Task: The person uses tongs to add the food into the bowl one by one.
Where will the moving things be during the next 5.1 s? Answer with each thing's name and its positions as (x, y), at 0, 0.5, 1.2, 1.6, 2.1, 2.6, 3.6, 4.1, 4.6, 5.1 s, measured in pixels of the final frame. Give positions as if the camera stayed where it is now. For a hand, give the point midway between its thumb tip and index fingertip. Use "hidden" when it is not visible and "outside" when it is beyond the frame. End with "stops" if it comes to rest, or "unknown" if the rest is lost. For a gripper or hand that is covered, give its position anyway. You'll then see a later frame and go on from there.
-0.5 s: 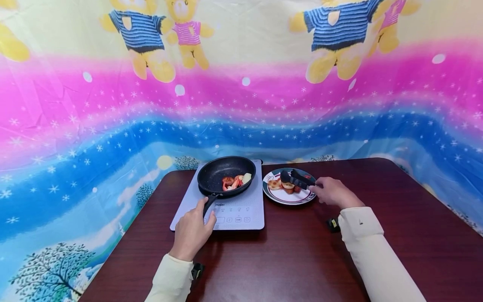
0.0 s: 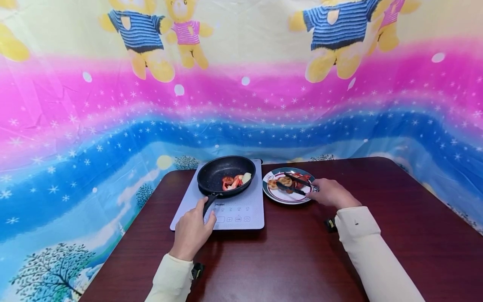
black tongs: (297, 185) (295, 185) (295, 180) (292, 175) (276, 172) (259, 178) (261, 180) (267, 179) (284, 173) (292, 176)
lotus root slice: (285, 181) (283, 181) (281, 177) (276, 170) (259, 162) (242, 172) (238, 178) stops
right hand: (312, 191) (313, 193) (313, 187) (308, 184) (293, 181) (276, 188) (278, 192) (285, 192) (301, 183) (307, 184)

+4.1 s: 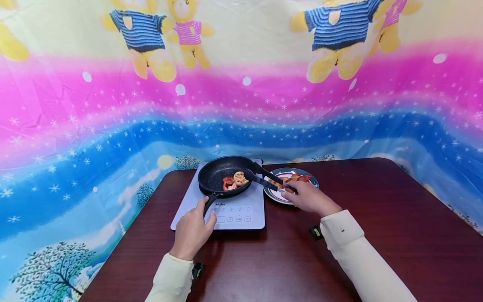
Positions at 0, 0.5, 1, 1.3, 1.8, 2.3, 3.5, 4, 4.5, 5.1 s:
black tongs: (268, 179) (285, 173) (293, 176) (291, 181) (292, 185) (294, 187) (292, 189) (289, 189) stops
right hand: (286, 192) (302, 183) (308, 184) (305, 187) (305, 190) (308, 191) (307, 194) (304, 196) (304, 201) (305, 197)

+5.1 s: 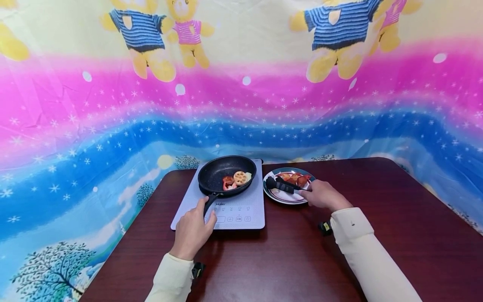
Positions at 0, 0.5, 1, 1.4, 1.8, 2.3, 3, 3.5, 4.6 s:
black tongs: (288, 186) (290, 183) (291, 173) (272, 170) (263, 177) (256, 183) (257, 184) (267, 173) (305, 167)
lotus root slice: hidden hidden (269, 168) (248, 164) (238, 174) (230, 180) stops
right hand: (304, 197) (308, 196) (309, 188) (291, 187) (281, 192) (272, 199) (272, 199) (288, 189) (325, 181)

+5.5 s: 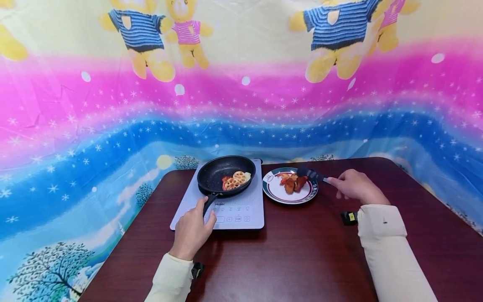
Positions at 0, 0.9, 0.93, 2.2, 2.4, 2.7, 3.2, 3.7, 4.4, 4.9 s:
black tongs: (315, 176) (306, 183) (306, 183) (312, 185) (313, 183) (310, 179) (295, 174) (274, 173) (246, 182) (244, 185)
reddish-brown chicken wing: (300, 184) (300, 184) (300, 184) (298, 188) (298, 186) (294, 181) (274, 172) (251, 168) (227, 181) (222, 180)
right hand: (336, 189) (324, 193) (323, 193) (329, 196) (330, 195) (328, 190) (312, 185) (291, 187) (264, 199) (262, 203)

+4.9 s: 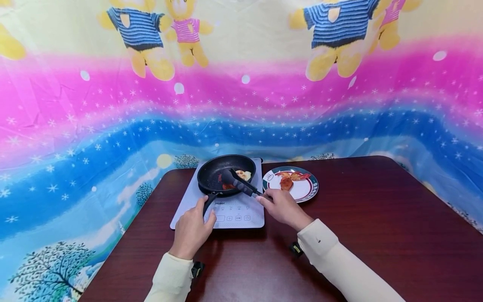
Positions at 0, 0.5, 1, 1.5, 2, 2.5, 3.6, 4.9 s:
black tongs: (244, 185) (243, 188) (253, 182) (283, 169) (302, 175) (310, 185) (299, 184) (294, 187)
right hand: (262, 202) (263, 204) (278, 199) (304, 183) (325, 187) (331, 192) (319, 197) (308, 203)

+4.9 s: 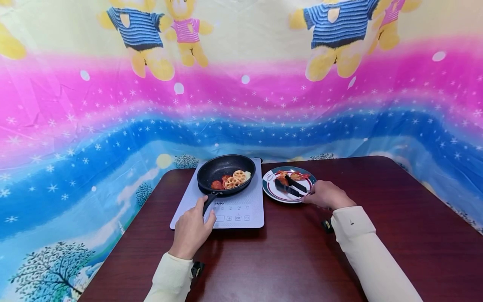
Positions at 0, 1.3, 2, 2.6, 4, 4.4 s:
black tongs: (294, 187) (294, 183) (285, 173) (270, 168) (247, 187) (258, 183)
reddish-brown chicken wing: (281, 182) (283, 184) (273, 174) (258, 165) (233, 178) (228, 178)
right hand: (308, 203) (308, 196) (301, 189) (286, 188) (263, 204) (268, 198)

